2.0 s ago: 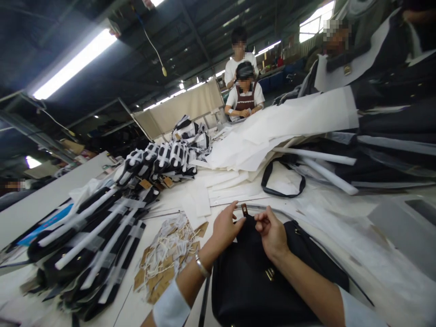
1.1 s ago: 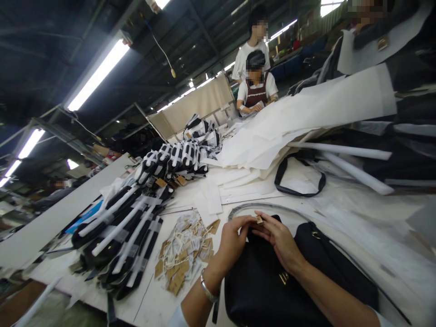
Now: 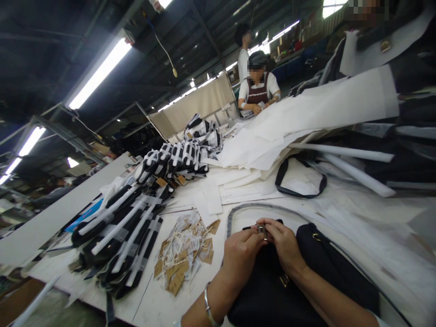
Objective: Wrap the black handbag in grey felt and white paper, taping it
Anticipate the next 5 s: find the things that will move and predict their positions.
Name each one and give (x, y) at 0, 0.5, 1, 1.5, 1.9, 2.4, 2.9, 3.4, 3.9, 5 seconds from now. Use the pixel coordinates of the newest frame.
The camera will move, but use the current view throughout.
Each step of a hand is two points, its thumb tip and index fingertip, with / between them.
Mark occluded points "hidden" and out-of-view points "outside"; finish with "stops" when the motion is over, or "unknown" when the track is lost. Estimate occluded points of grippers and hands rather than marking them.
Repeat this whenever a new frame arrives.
left hand: (265, 241)/(266, 241) (265, 242)/(266, 247) (263, 240)/(266, 241) (261, 236)/(269, 237) (268, 239)/(268, 237) (268, 239)/(268, 239) (269, 232)/(267, 231) (260, 234)/(265, 232) (253, 232)/(257, 238) (258, 228)/(259, 230)

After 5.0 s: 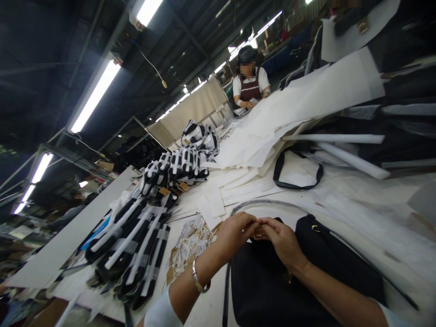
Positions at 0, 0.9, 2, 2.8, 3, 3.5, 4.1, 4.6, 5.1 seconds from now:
left hand: (257, 226)/(258, 227) (255, 239)/(257, 239) (258, 239)/(259, 241) (258, 239)/(262, 246) (257, 238)/(260, 244) (256, 236)/(256, 240) (246, 229)/(248, 232) (247, 232)/(249, 234) (253, 233)/(254, 233)
right hand: (259, 225)/(255, 223) (261, 226)/(256, 224) (261, 226)/(257, 223) (262, 227)/(256, 224) (261, 228)/(255, 224) (261, 228)/(254, 225) (255, 231)/(251, 222) stops

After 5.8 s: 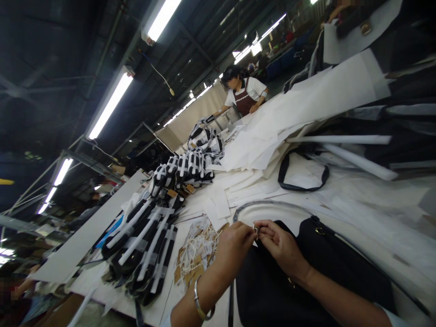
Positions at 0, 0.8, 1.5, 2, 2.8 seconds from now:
black handbag with gold clasp: (302, 278) (303, 278) (301, 277) (302, 281) (289, 284)
left hand: (255, 235)/(254, 238) (247, 234)/(249, 223) (204, 246)/(205, 245) outside outside/(280, 275)
right hand: (258, 234)/(255, 226) (252, 234)/(254, 222) (259, 227)/(257, 223) (260, 223)/(257, 222) (261, 235)/(257, 219)

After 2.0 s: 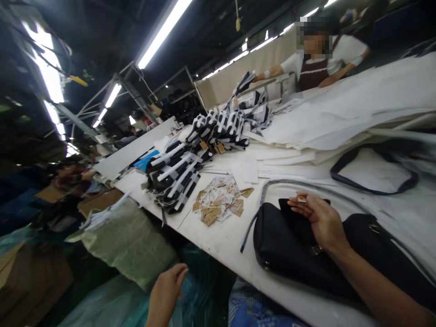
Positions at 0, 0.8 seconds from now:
black handbag with gold clasp: (330, 254) (318, 250)
left hand: (189, 270)/(190, 268) (300, 288)/(310, 241)

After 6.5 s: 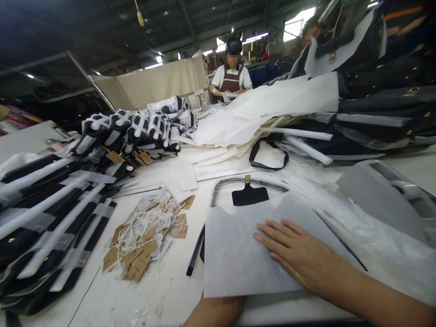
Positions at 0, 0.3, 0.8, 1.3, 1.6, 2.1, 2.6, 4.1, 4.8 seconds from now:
grey felt sheet: (271, 247) (271, 244) (272, 246) (273, 246) (272, 245) (270, 246) (266, 247) (265, 237) (263, 224)
right hand: (272, 250)/(253, 236) (273, 248)/(254, 234) (276, 248)/(262, 227) (279, 249)/(262, 240) (280, 248)/(263, 241) (282, 252)/(265, 247) (282, 254)/(265, 245) (276, 241)/(260, 223) (278, 243)/(266, 220)

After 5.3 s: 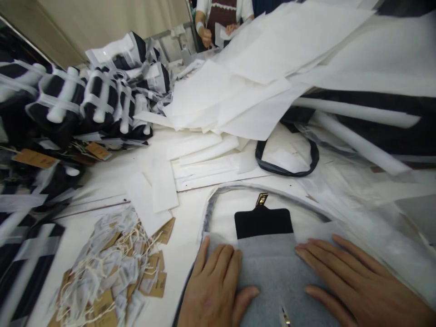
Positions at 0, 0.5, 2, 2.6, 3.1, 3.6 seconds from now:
black handbag with gold clasp: (283, 291) (283, 299) (283, 290) (290, 303) (290, 310) (293, 316)
grey felt sheet: (283, 292) (287, 304) (292, 307) (296, 317) (291, 309) (291, 309)
left hand: (259, 290)/(244, 255) (253, 274)/(249, 262) outside/(301, 315) outside/(286, 310) outside/(274, 325) outside
right hand: (308, 288)/(294, 256) (318, 269)/(300, 253) (265, 204)/(260, 202) outside outside outside

